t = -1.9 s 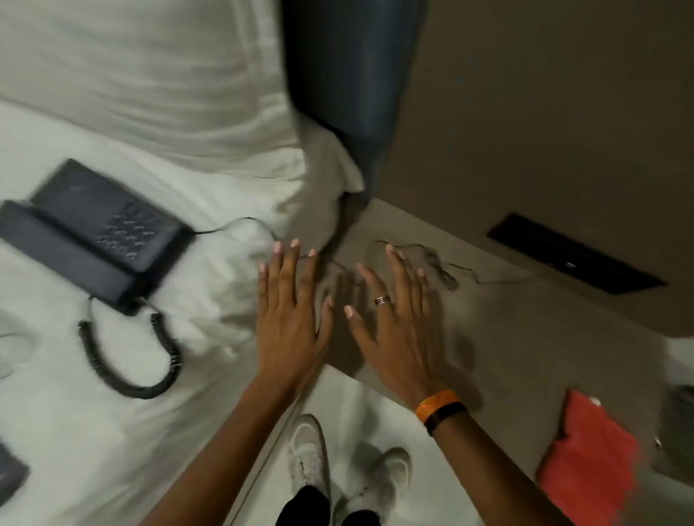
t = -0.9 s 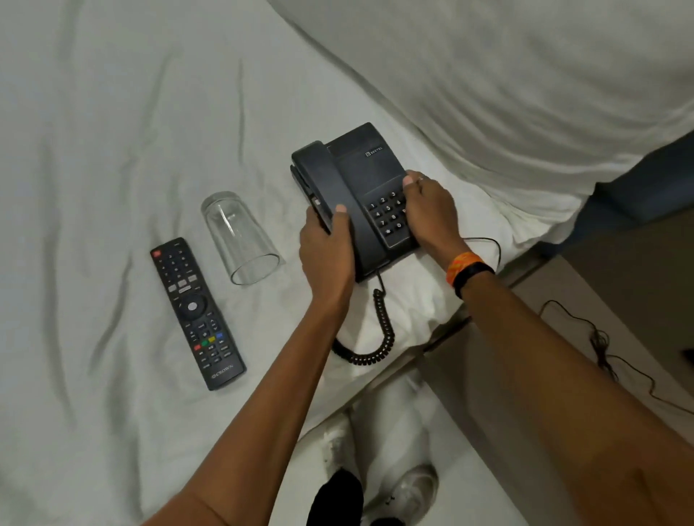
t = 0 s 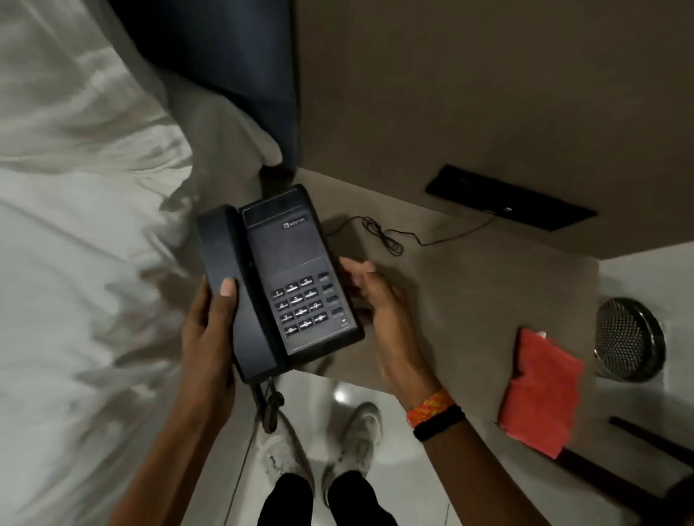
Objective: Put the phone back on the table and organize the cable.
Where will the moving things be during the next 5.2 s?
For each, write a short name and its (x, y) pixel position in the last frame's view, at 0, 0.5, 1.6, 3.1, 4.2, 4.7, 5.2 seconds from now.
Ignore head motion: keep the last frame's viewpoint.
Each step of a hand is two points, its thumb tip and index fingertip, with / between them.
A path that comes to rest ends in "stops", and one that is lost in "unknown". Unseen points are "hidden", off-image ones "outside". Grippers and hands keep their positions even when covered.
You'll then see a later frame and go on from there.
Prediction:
black corded telephone: (280, 282) (302, 279) (334, 227) (328, 243) (341, 245) (345, 236) (347, 232)
thin black cable: (380, 232) (381, 228) (439, 212) (402, 212) (370, 183) (416, 195) (417, 195)
left hand: (237, 286)/(241, 269) (275, 273)/(272, 259) (316, 218)/(307, 197) (321, 252)/(304, 221) (337, 253)/(321, 225) (342, 242)/(327, 215) (343, 238)/(327, 210)
right hand: (363, 272)/(347, 267) (364, 259)/(364, 245) (409, 243)/(415, 206) (415, 223)/(410, 208) (382, 194)/(373, 184) (375, 197)/(364, 173) (382, 204)/(376, 181)

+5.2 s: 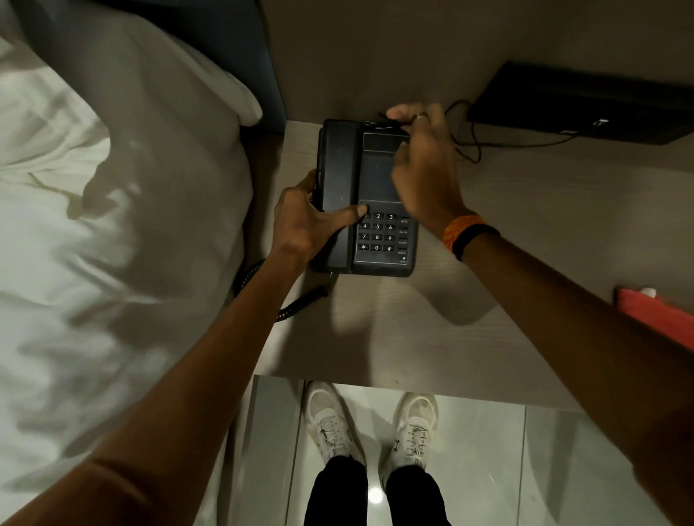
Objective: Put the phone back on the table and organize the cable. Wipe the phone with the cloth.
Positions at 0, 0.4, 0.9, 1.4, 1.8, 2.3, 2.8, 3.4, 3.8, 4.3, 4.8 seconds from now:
thin black cable: (458, 128) (437, 139) (431, 130) (423, 131) (430, 135) stops
red cloth: (658, 312) (658, 312) (658, 312) (658, 312) (658, 312) (658, 312) (658, 312) (680, 369) (504, 275) (340, 168) (340, 203)
left hand: (363, 208)/(335, 173) (361, 209)/(337, 176) (362, 208)/(342, 177) (356, 221)/(336, 184) (359, 221)/(339, 187) (363, 211)/(315, 173) (518, 327)/(500, 265) (539, 336)/(545, 293) (393, 271)/(375, 223) (271, 155)/(272, 131) (313, 143)/(317, 130)
right hand: (410, 151)/(396, 118) (446, 199)/(446, 170) (436, 172)/(427, 141) (441, 183)/(433, 156) (396, 181)/(412, 166) (434, 242)/(448, 212) (586, 320)/(621, 287) (622, 359)/(629, 334) (465, 261)/(464, 229) (313, 195)/(327, 151) (309, 243)/(326, 188)

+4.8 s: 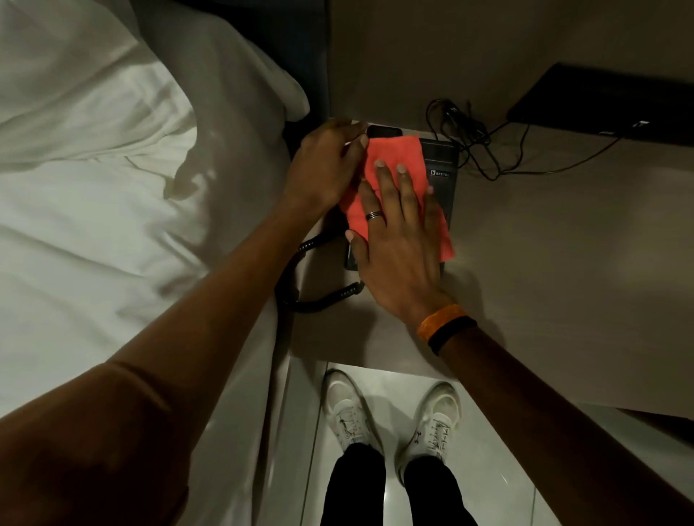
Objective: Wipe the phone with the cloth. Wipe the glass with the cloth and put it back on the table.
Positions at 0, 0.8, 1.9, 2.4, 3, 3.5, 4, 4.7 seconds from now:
red cloth: (398, 193) (454, 301) (466, 240) (463, 295) (506, 348) (658, 339) (660, 410) (660, 410)
left hand: (363, 138)/(364, 126) (368, 171)/(370, 151) (378, 183)/(377, 138) (379, 185)/(377, 146) (380, 229)/(381, 197) (492, 346)/(491, 296) (422, 364)/(397, 316) outside
right hand: (355, 232)/(372, 181) (437, 290)/(421, 258) (405, 271)/(411, 226) (414, 316)/(402, 286) (464, 356)/(454, 332) (600, 351)/(606, 315) (479, 358)/(488, 313) outside

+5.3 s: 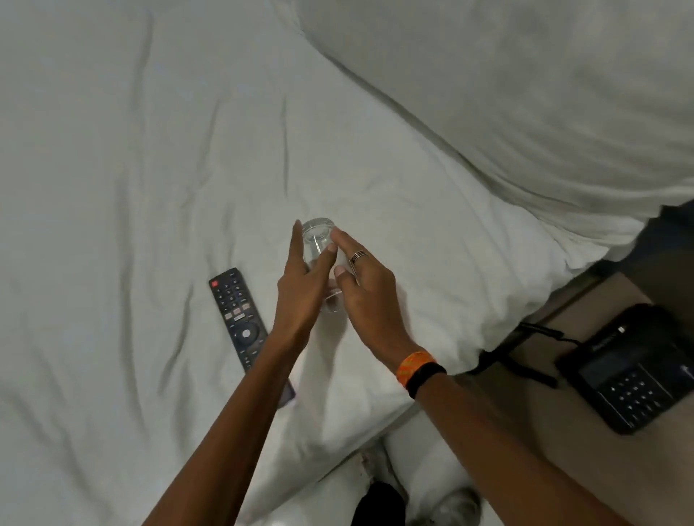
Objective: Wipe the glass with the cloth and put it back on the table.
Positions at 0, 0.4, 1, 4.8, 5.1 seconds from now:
clear drinking glass: (322, 258) (584, 367) outside outside outside
left hand: (332, 240)/(298, 216) (590, 345)/(576, 300) outside outside outside
right hand: (342, 265)/(335, 229) (641, 406)/(651, 363) outside outside outside

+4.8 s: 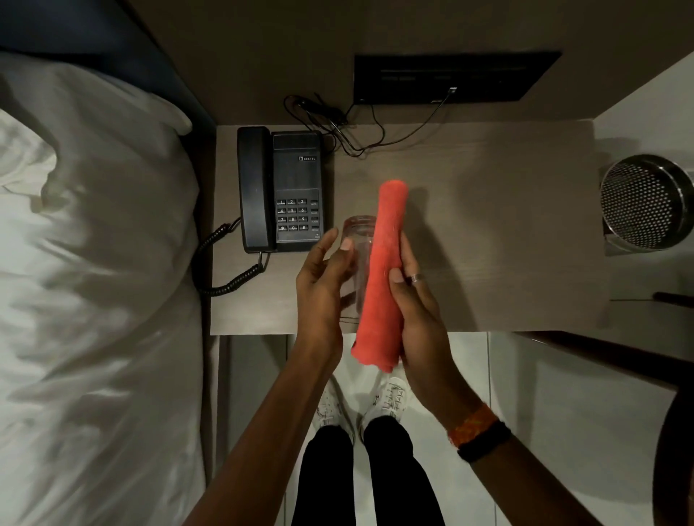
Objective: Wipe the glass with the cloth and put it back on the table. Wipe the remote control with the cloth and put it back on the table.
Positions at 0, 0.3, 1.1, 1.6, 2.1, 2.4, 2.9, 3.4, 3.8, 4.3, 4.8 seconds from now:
red cloth: (382, 277) (386, 298) (449, 304) (484, 288) stops
clear drinking glass: (357, 266) (361, 273) (415, 265) (463, 240) (543, 132) (571, 124) (563, 121) stops
left hand: (348, 245)/(347, 233) (366, 254)/(371, 249) (406, 243)/(416, 248) (460, 227)/(464, 220) (538, 149)/(530, 121) (564, 147)/(560, 108) (543, 170)/(520, 118) (270, 279)/(238, 245) outside outside outside
right hand: (393, 284)/(383, 272) (394, 282)/(392, 259) (475, 310)/(478, 273) (490, 243)/(481, 248) (534, 157)/(552, 132) (556, 152)/(591, 128) (564, 164)/(593, 135) (296, 265)/(292, 235) outside outside (73, 399)/(45, 370)

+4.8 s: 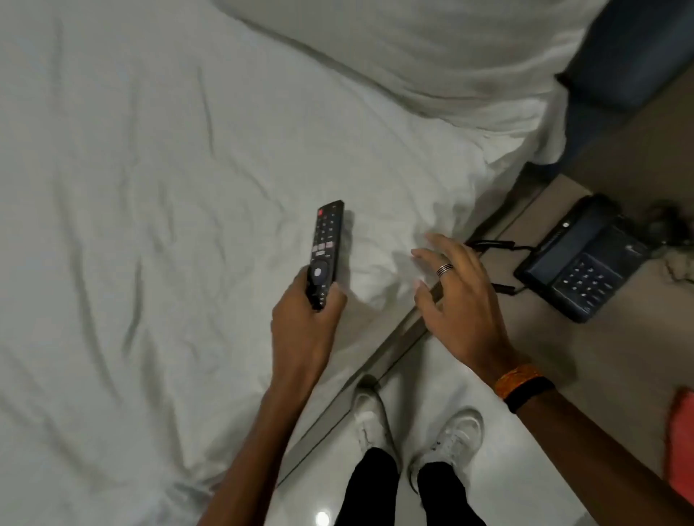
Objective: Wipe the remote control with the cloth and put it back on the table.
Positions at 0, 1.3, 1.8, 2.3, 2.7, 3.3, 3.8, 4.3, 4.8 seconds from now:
red cloth: (682, 445) (635, 397) (650, 350) (689, 347) outside (685, 333) (693, 357) (641, 418) (610, 404)
black remote control: (323, 258) (617, 345) outside outside (682, 416) (668, 433) outside outside (678, 324)
left hand: (336, 283)/(338, 271) (610, 351)/(618, 363) (647, 372)/(680, 387) (676, 387)/outside (676, 414)/(684, 421) (670, 380)/(693, 398) outside/(681, 368) (681, 302)/(668, 312) (652, 297)/(649, 302)
right hand: (420, 283)/(419, 254) (672, 390)/outside (673, 384)/outside outside outside (693, 369)/(691, 338) outside (687, 465)/(673, 437) (592, 416)/(595, 396)

